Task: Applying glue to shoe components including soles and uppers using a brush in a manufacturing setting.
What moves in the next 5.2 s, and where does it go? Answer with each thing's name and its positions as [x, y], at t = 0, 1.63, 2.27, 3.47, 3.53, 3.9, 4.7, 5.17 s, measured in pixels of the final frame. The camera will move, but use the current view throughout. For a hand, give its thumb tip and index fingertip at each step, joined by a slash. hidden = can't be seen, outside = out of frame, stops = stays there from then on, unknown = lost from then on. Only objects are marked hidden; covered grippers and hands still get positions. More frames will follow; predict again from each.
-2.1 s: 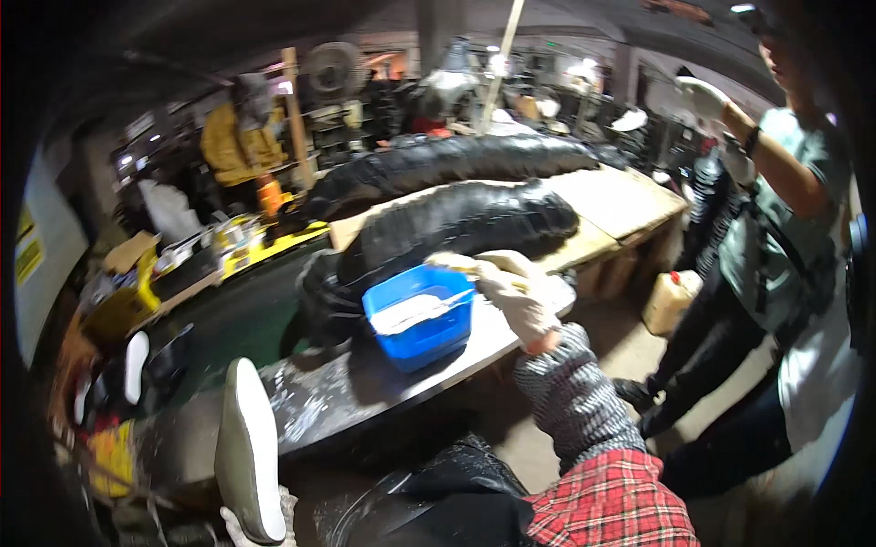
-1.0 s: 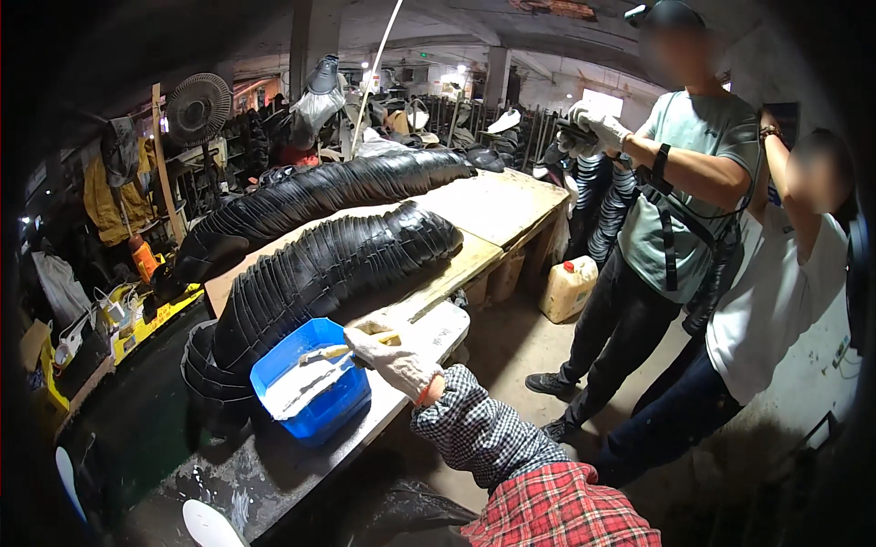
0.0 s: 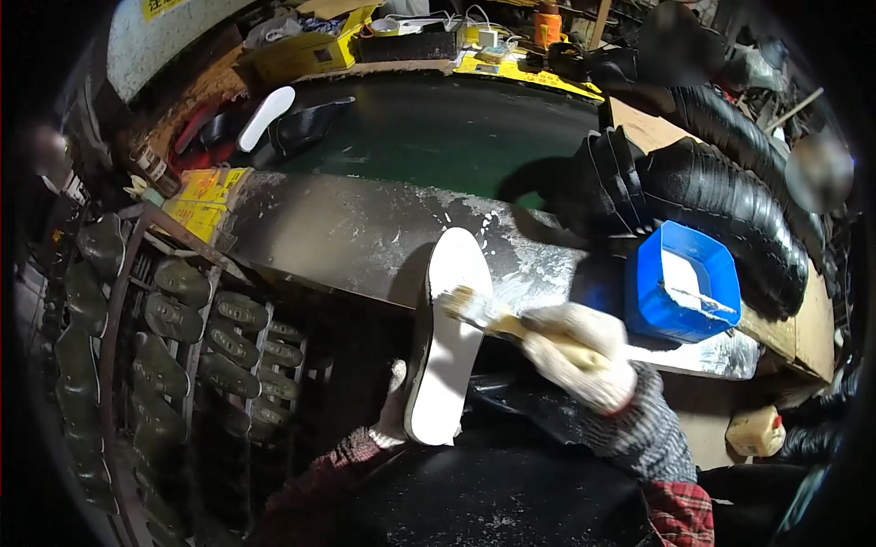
wooden-handled glue brush: [504, 325] [487, 421] [537, 284] [677, 352] [684, 355] [625, 358] [552, 333] [758, 295]
green shoe with white sole: [445, 335] [443, 344] [446, 328] [374, 88] stops
black rubber shoe upper: hidden hidden hidden [653, 175] [656, 176] [382, 76] [283, 207] [212, 160]
left hand: [392, 359]/[456, 366] [390, 348]/[445, 355] [381, 343]/[455, 377] [609, 173]/[624, 182] [607, 173]/[615, 177] [373, 150]/[352, 117] [233, 186]/[232, 175] [211, 189]/[223, 178]
right hand: [543, 331]/[546, 305] [538, 418]/[530, 398] [544, 321]/[546, 309] [676, 399]/[687, 365] [678, 406]/[691, 372] [622, 413]/[639, 384] [560, 386]/[557, 351] [765, 309]/[768, 297]

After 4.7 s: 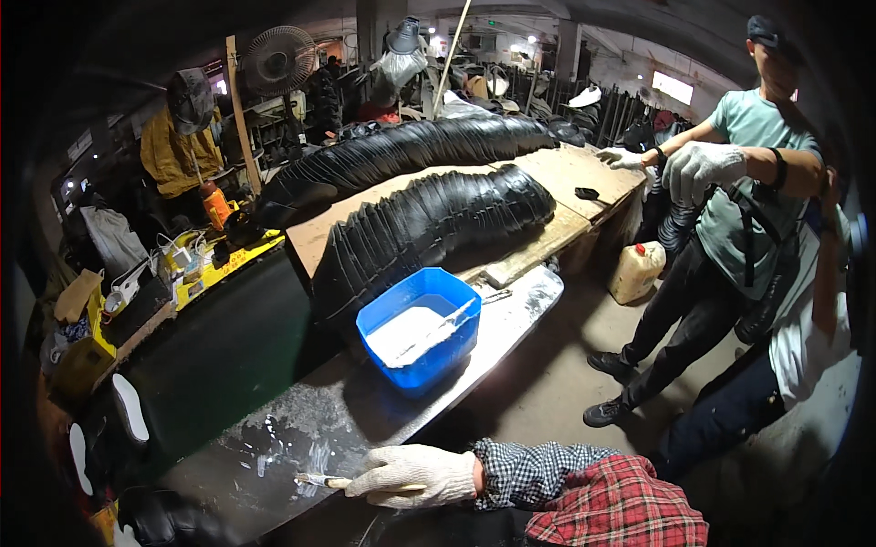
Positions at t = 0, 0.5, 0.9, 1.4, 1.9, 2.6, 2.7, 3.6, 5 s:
wooden-handled glue brush: [335, 483] [448, 293] [481, 309] [301, 422] [240, 538] [357, 399] [342, 403] [351, 481] [443, 301]
black rubber shoe upper: [164, 520] hidden [262, 505] [277, 517] [267, 472] [255, 500] [258, 510] [129, 431] [129, 431]
left hand: [127, 525]/[120, 516] [121, 538]/[119, 525] [294, 519]/[301, 520] [308, 522]/[300, 511] [284, 525]/[288, 523] [276, 513]/[289, 519] [271, 519]/[284, 517] unknown
right hand: [380, 501]/[348, 490] [461, 296]/[461, 280] [498, 305]/[498, 302] [323, 421]/[314, 416] outside/[245, 538] [379, 409]/[365, 399] [372, 409]/[356, 392] [371, 465]/[354, 460] [442, 289]/[445, 291]

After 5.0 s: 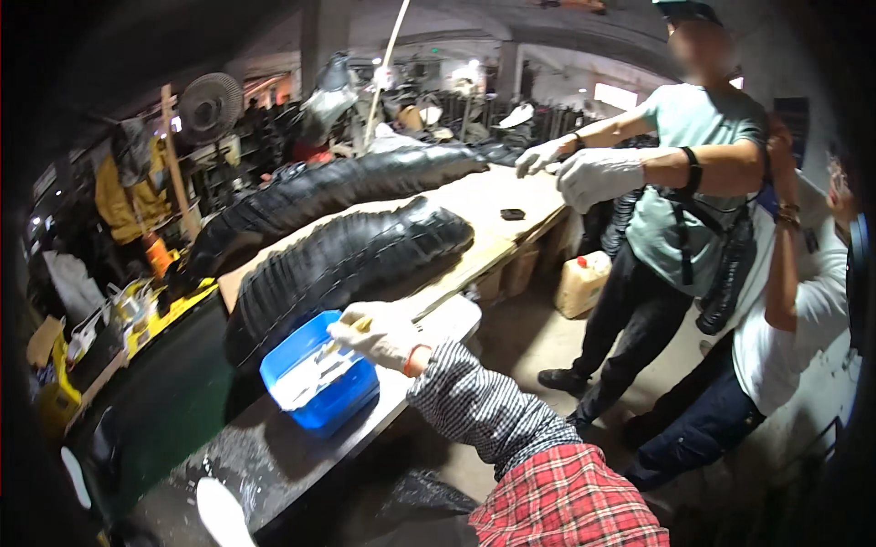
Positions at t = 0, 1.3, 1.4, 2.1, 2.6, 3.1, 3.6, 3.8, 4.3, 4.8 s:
wooden-handled glue brush: [337, 342] outside outside outside [234, 485] [245, 536] [208, 524] [206, 528] [267, 509] [321, 333]
green shoe with white sole: [223, 513] [269, 532] [269, 534] [268, 541] outside outside [210, 528] [165, 496] [99, 451] [99, 451]
black rubber shoe upper: [132, 546] [132, 546] [132, 546] [132, 546] [132, 546] [132, 546] [132, 546] [132, 546] outside [112, 488]
left hand: outside outside outside outside outside outside outside/[212, 546] [157, 529]/[167, 517] unknown
right hand: [332, 330]/[342, 331] [223, 523]/[230, 521] [225, 528]/[231, 525] outside [261, 486]/[241, 482] [272, 528]/[242, 526] [242, 536]/[216, 530] [235, 535]/[209, 525] [289, 518]/[272, 502] [304, 337]/[321, 337]

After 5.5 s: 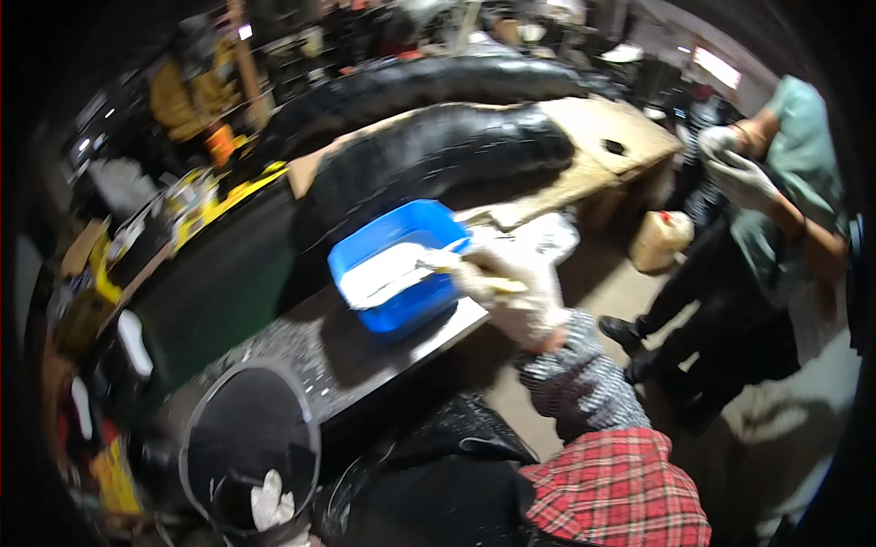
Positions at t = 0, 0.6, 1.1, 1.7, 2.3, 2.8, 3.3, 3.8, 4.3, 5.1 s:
wooden-handled glue brush: [465, 271] [283, 361] [205, 481] [351, 405] [320, 340] [366, 390] [345, 411] [316, 464] [435, 295] [354, 348]
black rubber shoe upper: [250, 449] [269, 451] [277, 410] [267, 428] [231, 442] [194, 363] [120, 360] stops
left hand: [270, 475]/[284, 465] [287, 466]/[282, 450] [287, 460]/[291, 449] [258, 431]/[264, 421] [245, 454]/[257, 460] [213, 378]/[223, 373] unknown
right hand: [462, 280]/[456, 272] [300, 361]/[293, 352] [232, 502]/[205, 472] [364, 420]/[350, 407] [341, 351]/[332, 340] [381, 379]/[379, 380] [352, 395]/[348, 393] [340, 476]/[325, 454] [439, 310]/[435, 283] [371, 333]/[366, 331]

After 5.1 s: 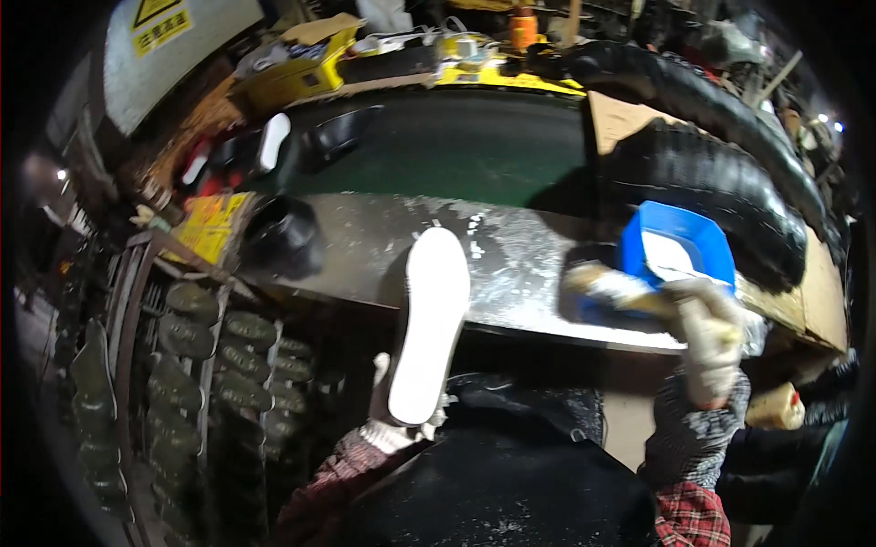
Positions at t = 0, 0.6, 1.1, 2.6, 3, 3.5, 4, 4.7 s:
wooden-handled glue brush: [641, 297] [489, 208] [468, 387] [554, 305] [569, 338] [741, 259] [748, 291] [547, 295]
green shoe with white sole: [430, 325] [445, 326] [450, 314] [300, 129] stops
black rubber shoe upper: [281, 238] [281, 238] [281, 238] [281, 238] [303, 214] [332, 211] [413, 302] [413, 291]
left hand: [372, 354]/[439, 366] [385, 359]/[440, 363] [393, 339]/[443, 334] [328, 214]/[339, 206] [281, 220]/[268, 215] [327, 230]/[341, 217] [416, 330]/[424, 332] [431, 328]/[433, 329]
right hand: [669, 298]/[660, 290] [495, 200]/[495, 207] [481, 399]/[481, 384] [559, 334]/[561, 303] [571, 373]/[577, 337] [742, 253]/[741, 260] [746, 301]/[750, 297] [572, 296]/[567, 289]

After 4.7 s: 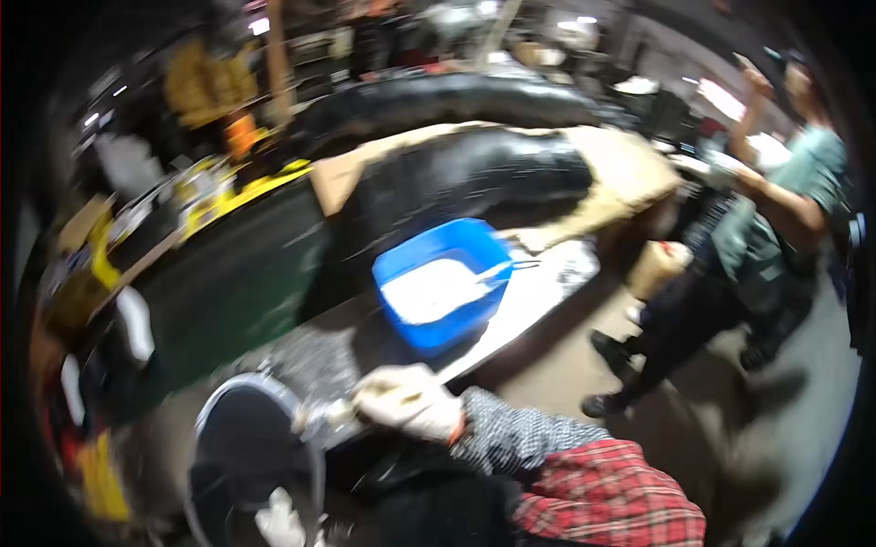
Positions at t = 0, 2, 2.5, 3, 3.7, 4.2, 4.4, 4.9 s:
wooden-handled glue brush: [345, 408] [392, 472] [406, 474] [400, 421] [312, 518] [398, 492] [519, 295] [501, 245]
green shoe with white sole: hidden hidden hidden hidden hidden [165, 453] [188, 410] [263, 425]
black rubber shoe upper: [255, 465] [262, 431] [262, 442] [133, 352] [133, 352] [133, 352] [133, 352] hidden
left hand: [294, 478]/[295, 479] [260, 472]/[269, 482] [265, 457]/[276, 465] [186, 349]/[182, 348] unknown
right hand: [364, 395]/[359, 388] [420, 437]/[403, 426] [425, 460]/[414, 454] [413, 411]/[405, 409] [345, 531]/[321, 514] [421, 503]/[405, 491] [540, 322]/[520, 295] [501, 234]/[502, 239]

